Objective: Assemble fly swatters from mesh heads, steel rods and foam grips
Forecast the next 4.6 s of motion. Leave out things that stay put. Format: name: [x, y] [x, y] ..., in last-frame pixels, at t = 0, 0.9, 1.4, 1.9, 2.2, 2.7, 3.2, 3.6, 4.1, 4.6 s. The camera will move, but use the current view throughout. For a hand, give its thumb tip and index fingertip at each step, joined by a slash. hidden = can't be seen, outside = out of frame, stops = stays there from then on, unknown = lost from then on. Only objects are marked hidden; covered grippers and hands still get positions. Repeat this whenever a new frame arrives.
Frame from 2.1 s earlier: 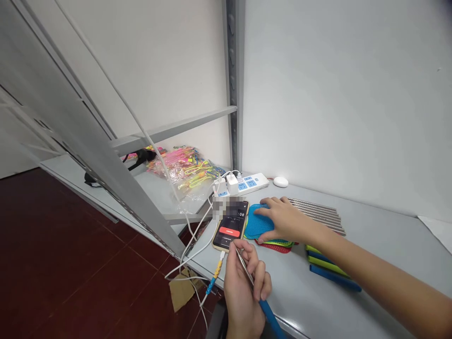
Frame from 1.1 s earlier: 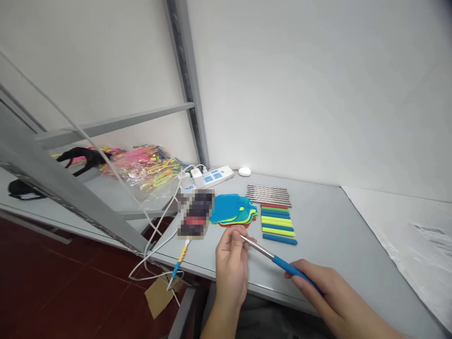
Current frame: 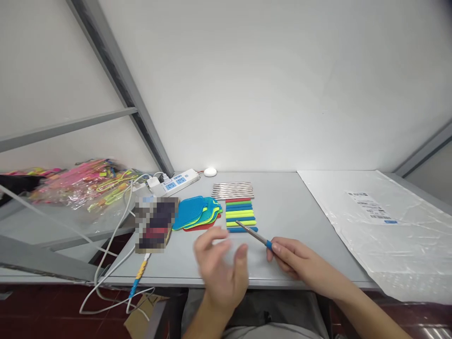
steel rod: [260, 238] [258, 227] [228, 251] [230, 184] [240, 189] [232, 190] [234, 192] [236, 194] [234, 192] [242, 200]
blue foam grip: [274, 249] [283, 228] [262, 244] [255, 240] [238, 237] [238, 234] [243, 232] stops
left hand: [253, 242]/[241, 234] [269, 229]/[262, 236] [250, 240]/[228, 262] [227, 189]/[221, 205] [234, 199]/[235, 205] [225, 204]/[230, 199] [227, 205]/[232, 199] [228, 205]/[232, 201] [227, 205]/[231, 199] [237, 208]/[241, 201]
right hand: [272, 243]/[271, 263] [279, 235]/[290, 241] [269, 234]/[266, 239] [259, 240]/[256, 242] [243, 239]/[240, 236] [244, 234]/[242, 232] [246, 234]/[246, 223] [250, 233]/[250, 220] [250, 232]/[249, 219] [260, 209]/[256, 197]

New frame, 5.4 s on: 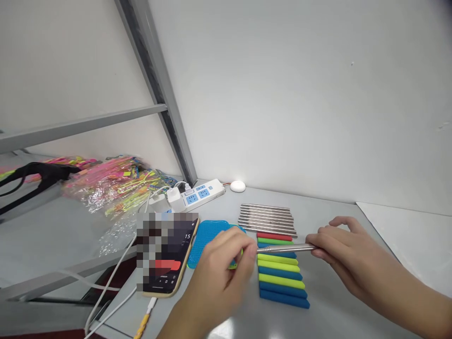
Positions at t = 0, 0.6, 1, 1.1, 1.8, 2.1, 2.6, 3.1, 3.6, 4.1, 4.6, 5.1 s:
steel rod: [282, 249] [274, 193] [261, 201] [260, 202] [263, 204] stops
left hand: [253, 250]/[256, 263] [260, 241]/[260, 219] [301, 283]/[293, 287] [301, 283]/[293, 288] [271, 260]/[276, 264] [238, 247]/[244, 237] [243, 271]/[232, 230] [249, 273]/[243, 234] [248, 271]/[243, 235] [247, 269]/[243, 235] [250, 274]/[241, 235] outside/[304, 276]
right hand: [317, 250]/[307, 249] [285, 200]/[280, 202] [267, 200]/[264, 202] [268, 201]/[264, 203] [277, 199]/[274, 203] [306, 236]/[298, 230] [294, 270]/[285, 246] [258, 223]/[259, 200] unknown

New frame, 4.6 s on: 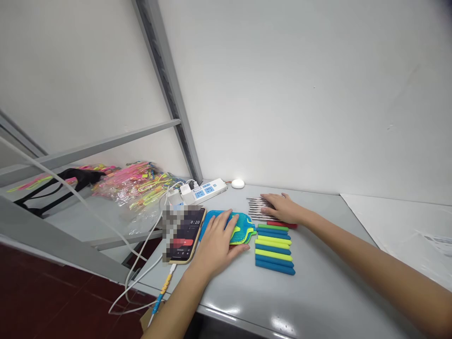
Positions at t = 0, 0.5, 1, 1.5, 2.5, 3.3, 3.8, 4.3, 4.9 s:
left hand: [247, 244]/[240, 217] [295, 287]/[287, 241] [311, 261]/[292, 223] [308, 246]/[288, 211] [275, 191]/[270, 186] [278, 194]/[277, 191] [275, 192]/[273, 189] [293, 264]/[283, 252] [271, 264]/[271, 261]
right hand: [262, 208]/[259, 196] [279, 211]/[275, 198] [264, 198]/[263, 196] [264, 193]/[263, 190] [301, 188]/[298, 183] [290, 186]/[289, 180] [301, 187]/[293, 182] unknown

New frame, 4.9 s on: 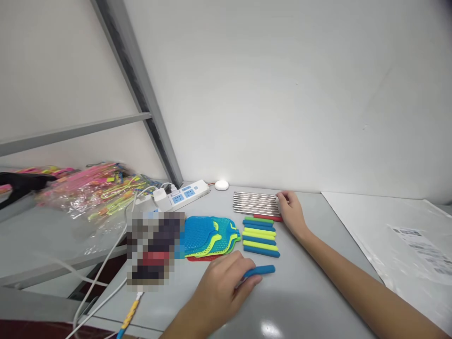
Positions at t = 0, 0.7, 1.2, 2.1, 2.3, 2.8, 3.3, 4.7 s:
steel rod: [256, 193] [253, 194] [253, 184] [287, 235] [293, 240] [291, 238] [283, 234] [394, 326]
blue foam grip: [256, 271] [236, 272] [238, 277] [255, 290] [257, 293] [256, 297] [255, 287] outside
left hand: [255, 278]/[255, 274] [265, 290]/[252, 281] [267, 296]/[254, 285] [263, 284]/[250, 287] [263, 285]/[249, 289] [259, 285]/[247, 291] [253, 276]/[252, 276] [264, 314]/[264, 296]
right hand: [281, 194]/[277, 196] [249, 192]/[249, 189] [255, 188]/[256, 187] [290, 223]/[284, 227] [292, 233]/[285, 235] [293, 226]/[286, 229] [282, 226]/[278, 230] [375, 283]/[354, 307]

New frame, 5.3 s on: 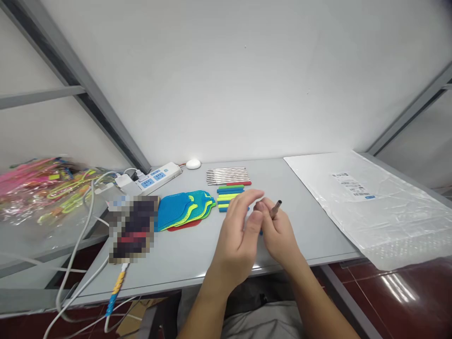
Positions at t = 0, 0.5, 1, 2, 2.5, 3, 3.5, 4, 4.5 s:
steel rod: [273, 213] [283, 205] [288, 217] [254, 215] [253, 217] [259, 224] [252, 229] [243, 234] [280, 208]
blue foam grip: [261, 232] hidden hidden [268, 230] [267, 230] [275, 237] [271, 239] [263, 242] [284, 220]
blue mesh swatter head: hidden hidden hidden [173, 211] [176, 212] [192, 210] [199, 211] [209, 205] [237, 239]
left hand: [259, 211]/[267, 196] [287, 201]/[302, 211] [289, 214]/[303, 224] [188, 219]/[183, 206] [190, 222]/[198, 211] [194, 231]/[208, 225] [200, 227]/[219, 225] [213, 226]/[214, 229] [223, 231]/[218, 221]
right hand: [258, 205]/[257, 220] [259, 212]/[261, 221] [256, 221]/[260, 230] [259, 229]/[257, 223] [259, 229]/[256, 225] [264, 235]/[259, 231] [259, 237]/[255, 238] [252, 240]/[248, 241] [282, 221]/[277, 227]

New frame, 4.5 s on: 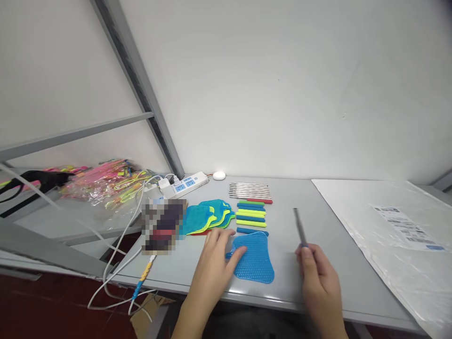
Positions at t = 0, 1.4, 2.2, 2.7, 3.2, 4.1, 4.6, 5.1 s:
steel rod: [302, 235] [305, 234] [282, 249] [268, 260] [270, 260] [273, 265] [273, 263] [264, 268]
blue foam grip: [307, 250] [321, 252] [300, 265] [290, 278] [293, 278] [295, 284] [294, 282] [282, 285]
blue mesh swatter head: [251, 258] [265, 262] [224, 207] [221, 223] [227, 223] [233, 221] [232, 224] [216, 228]
left hand: [239, 246]/[236, 235] [254, 249]/[245, 252] [228, 218]/[224, 224] [230, 239]/[231, 234] [240, 242]/[241, 238] [245, 240]/[249, 240] [250, 243]/[251, 250] [246, 253]/[252, 250]
right hand: [303, 250]/[297, 257] [312, 245]/[310, 247] [291, 259]/[288, 255] [278, 276]/[269, 268] [281, 275]/[270, 270] [280, 274]/[270, 276] [281, 278]/[277, 268] [270, 278]/[263, 265]

